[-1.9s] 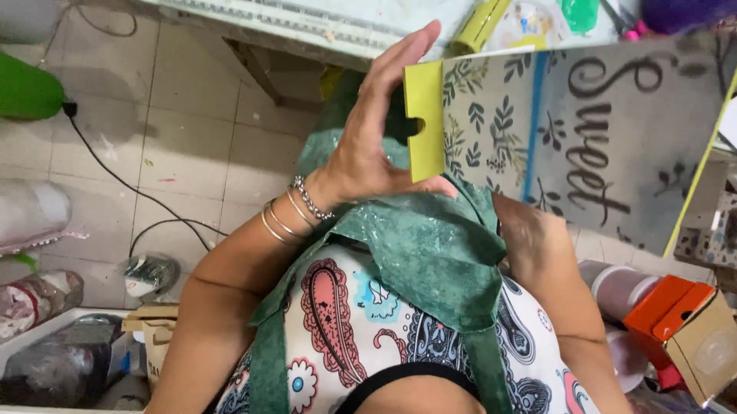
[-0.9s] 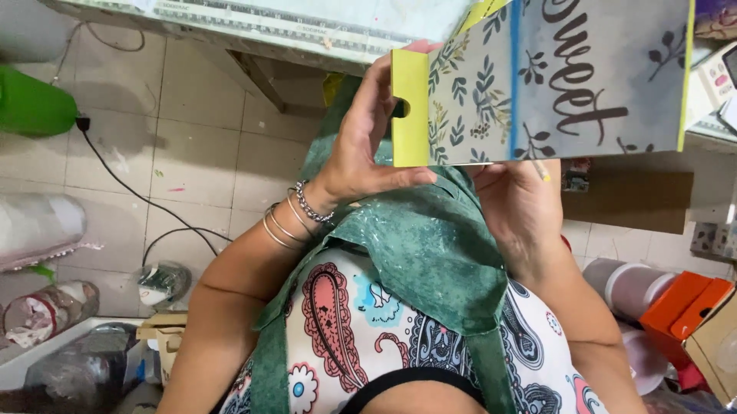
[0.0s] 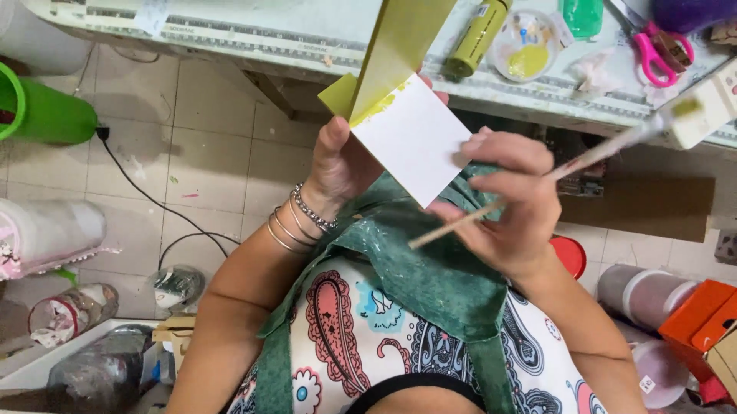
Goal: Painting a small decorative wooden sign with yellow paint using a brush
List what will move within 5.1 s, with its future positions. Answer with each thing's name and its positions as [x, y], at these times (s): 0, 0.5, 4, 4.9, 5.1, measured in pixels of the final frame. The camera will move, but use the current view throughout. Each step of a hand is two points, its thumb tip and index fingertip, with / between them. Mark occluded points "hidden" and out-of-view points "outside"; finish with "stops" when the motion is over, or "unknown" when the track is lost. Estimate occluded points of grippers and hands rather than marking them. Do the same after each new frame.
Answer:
yellow wooden "Sweet" sign stand: [397, 75] [417, 93] [329, 101] [332, 135] [333, 141]
long wooden paintbrush: [553, 176] [624, 205] hidden hidden [731, 55]
left hand: [343, 122]/[406, 81] [331, 100]/[403, 67] [220, 97]/[349, 51] [207, 211]/[306, 119] [210, 218]/[302, 135]
right hand: [431, 211]/[477, 176] [504, 187]/[494, 179] unknown

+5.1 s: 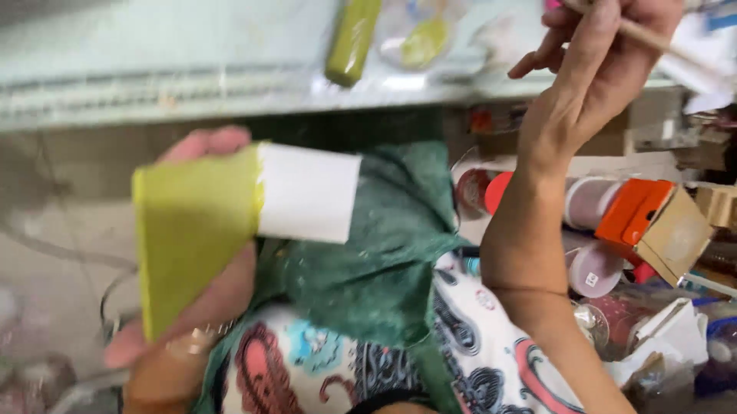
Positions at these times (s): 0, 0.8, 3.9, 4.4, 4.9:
yellow wooden "Sweet" sign stand: [219, 219] [205, 228] hidden hidden [207, 181]
long wooden paintbrush: [639, 34] [545, 24] outside outside outside
left hand: [73, 387]/[168, 235] [76, 332]/[144, 212] unknown
right hand: [614, 15]/outside [526, 12]/[520, 23] outside outside [556, 124]/[591, 63]

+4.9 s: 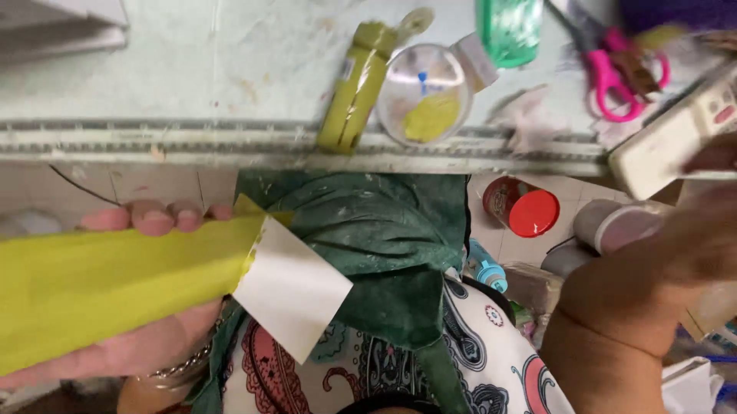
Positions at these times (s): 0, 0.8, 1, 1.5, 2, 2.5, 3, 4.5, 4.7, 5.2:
yellow wooden "Sweet" sign stand: [150, 282] [136, 296] [128, 301] [104, 358] outside outside outside outside outside outside
long wooden paintbrush: outside [548, 164] [553, 159] [555, 169] [590, 175] [584, 271] outside [541, 406] outside outside
left hand: outside/[108, 222] [10, 387]/[110, 237] [2, 397]/[104, 237] outside/[62, 272] outside outside/[126, 367] outside/[256, 400] outside/[261, 411] outside/[257, 407] outside
right hand: [571, 220]/[631, 160] [512, 148]/[515, 147] [513, 145]/[517, 142] [505, 151]/[508, 146] [526, 150]/[524, 150] [605, 300]/[591, 281] [371, 384]/[376, 338] [500, 360]/[514, 350] [501, 410]/[502, 357] [446, 359]/[449, 337]

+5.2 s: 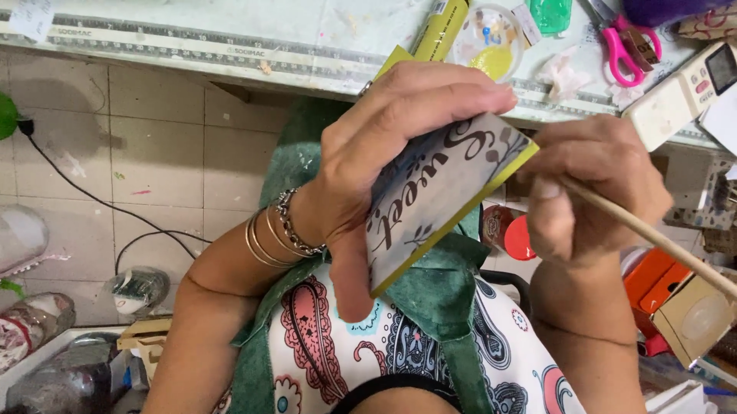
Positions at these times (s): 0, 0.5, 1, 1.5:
yellow wooden "Sweet" sign stand: [438, 190] [447, 191] [449, 186] [450, 181]
left hand: [330, 327]/[484, 101] [337, 314]/[494, 106] [346, 305]/[493, 105] [359, 277]/[494, 100]
right hand: [548, 169]/[542, 168] [556, 175]/[545, 167] [589, 189]/[573, 195] [573, 188]/[561, 194]

